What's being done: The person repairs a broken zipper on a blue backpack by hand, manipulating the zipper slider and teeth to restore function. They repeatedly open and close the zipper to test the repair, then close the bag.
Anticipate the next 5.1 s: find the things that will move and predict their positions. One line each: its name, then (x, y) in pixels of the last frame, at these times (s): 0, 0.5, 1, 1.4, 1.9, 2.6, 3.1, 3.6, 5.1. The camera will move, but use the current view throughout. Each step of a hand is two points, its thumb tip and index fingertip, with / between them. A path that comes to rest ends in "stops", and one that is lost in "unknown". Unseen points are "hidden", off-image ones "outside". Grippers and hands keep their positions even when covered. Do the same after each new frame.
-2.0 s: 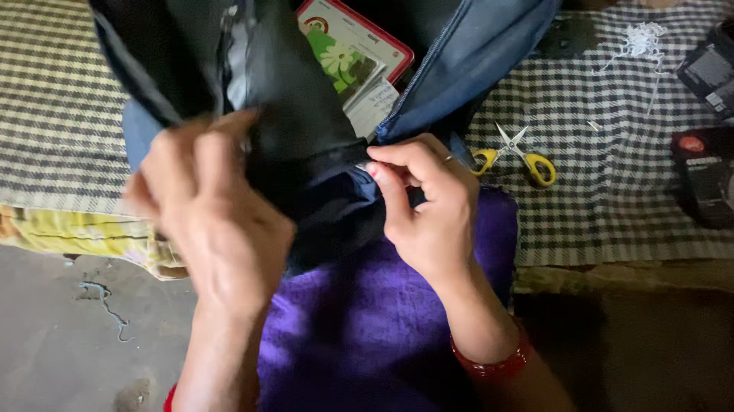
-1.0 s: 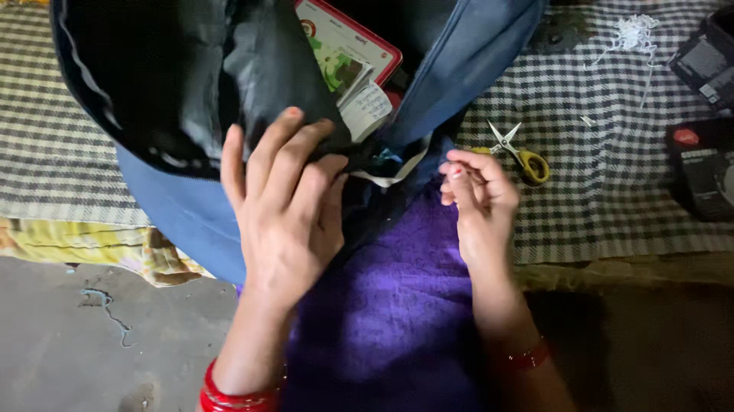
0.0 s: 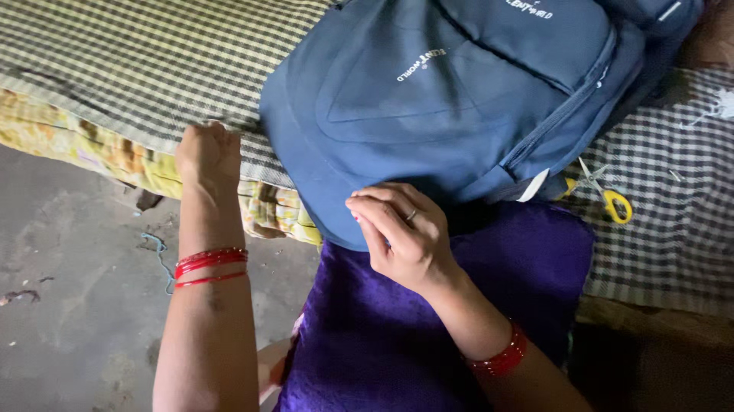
small metal zipper slider: (284, 146) (204, 110) stops
left hand: (213, 128)/(209, 131) (374, 99)/(373, 74) (531, 144)/(521, 96) (520, 153)/(519, 129) (519, 155)/(518, 134) (521, 154)/(520, 134) (520, 156)/(517, 138) (521, 155)/(518, 135) (519, 159)/(514, 142)
right hand: (359, 207)/(356, 202) (422, 180)/(425, 171) (512, 154)/(527, 137) (508, 151)/(524, 137) (505, 152)/(523, 137) (505, 152)/(522, 137) (507, 153)/(524, 136) (502, 153)/(523, 135) (521, 156)/(545, 142)

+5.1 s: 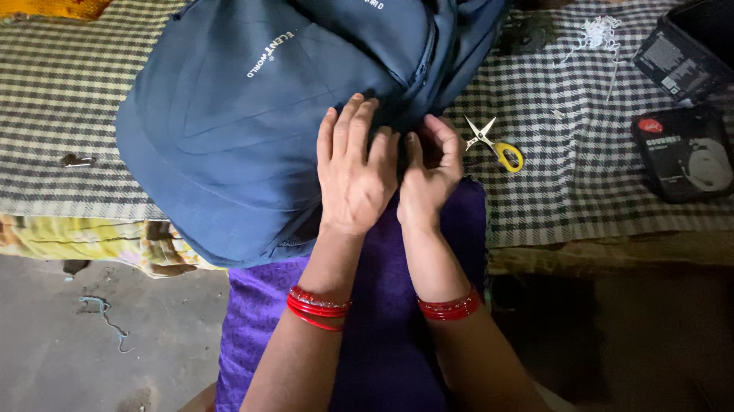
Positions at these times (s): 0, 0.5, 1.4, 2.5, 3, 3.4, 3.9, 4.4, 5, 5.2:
blue backpack: (304, 78) (305, 78) (309, 77) (309, 76) (311, 72) (319, 79) (317, 75) stops
left hand: (395, 141)/(385, 127) (384, 133)/(373, 124) (398, 145)/(388, 131) (396, 156)/(392, 142) (401, 181)/(402, 156) (404, 179)/(405, 157) (403, 169)/(405, 155) (405, 169)/(407, 154) stops
right hand: (412, 138)/(428, 120) (397, 138)/(410, 132) (421, 136)/(431, 133) (440, 79)/(445, 74) outside outside (385, 10)/(380, 4) (401, 29)/(400, 22) (407, 25)/(420, 15) (304, 129)/(308, 126)

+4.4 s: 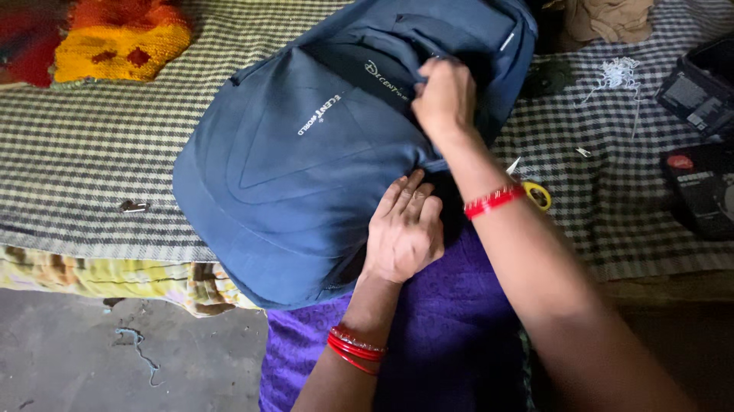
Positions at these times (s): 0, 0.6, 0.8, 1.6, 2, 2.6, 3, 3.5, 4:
left hand: (434, 217)/(435, 203) (434, 212)/(434, 202) (435, 210)/(433, 197) (437, 212)/(428, 196) (431, 204)/(431, 194) stops
right hand: (424, 88)/(423, 83) (431, 89)/(443, 80) (343, 186)/(347, 184) (434, 138)/(452, 109) (454, 155)/(470, 139) (462, 154)/(470, 142) (445, 152)/(461, 143) stops

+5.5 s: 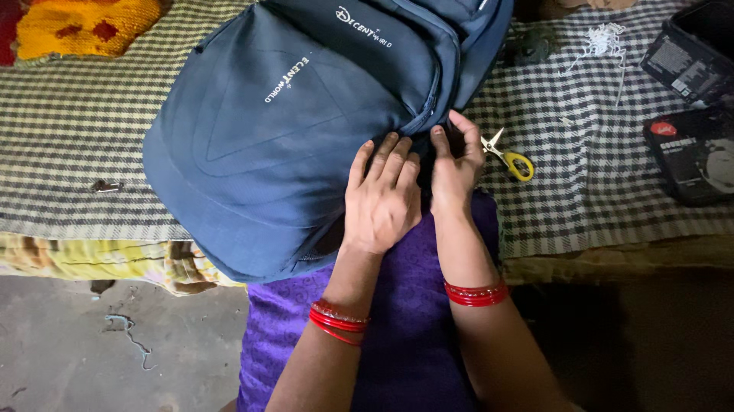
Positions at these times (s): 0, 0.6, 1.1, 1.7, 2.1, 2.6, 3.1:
left hand: (413, 182)/(415, 156) (413, 181)/(415, 156) (413, 182)/(415, 155) (233, 234)/(171, 229) (172, 215)/(194, 201) (158, 234)/(185, 211) (175, 229)/(197, 203)
right hand: (436, 130)/(448, 115) (435, 128)/(447, 113) (434, 129)/(448, 113) (419, 108)/(437, 114) (410, 103)/(426, 105) (415, 102)/(405, 107) (411, 112)/(406, 116)

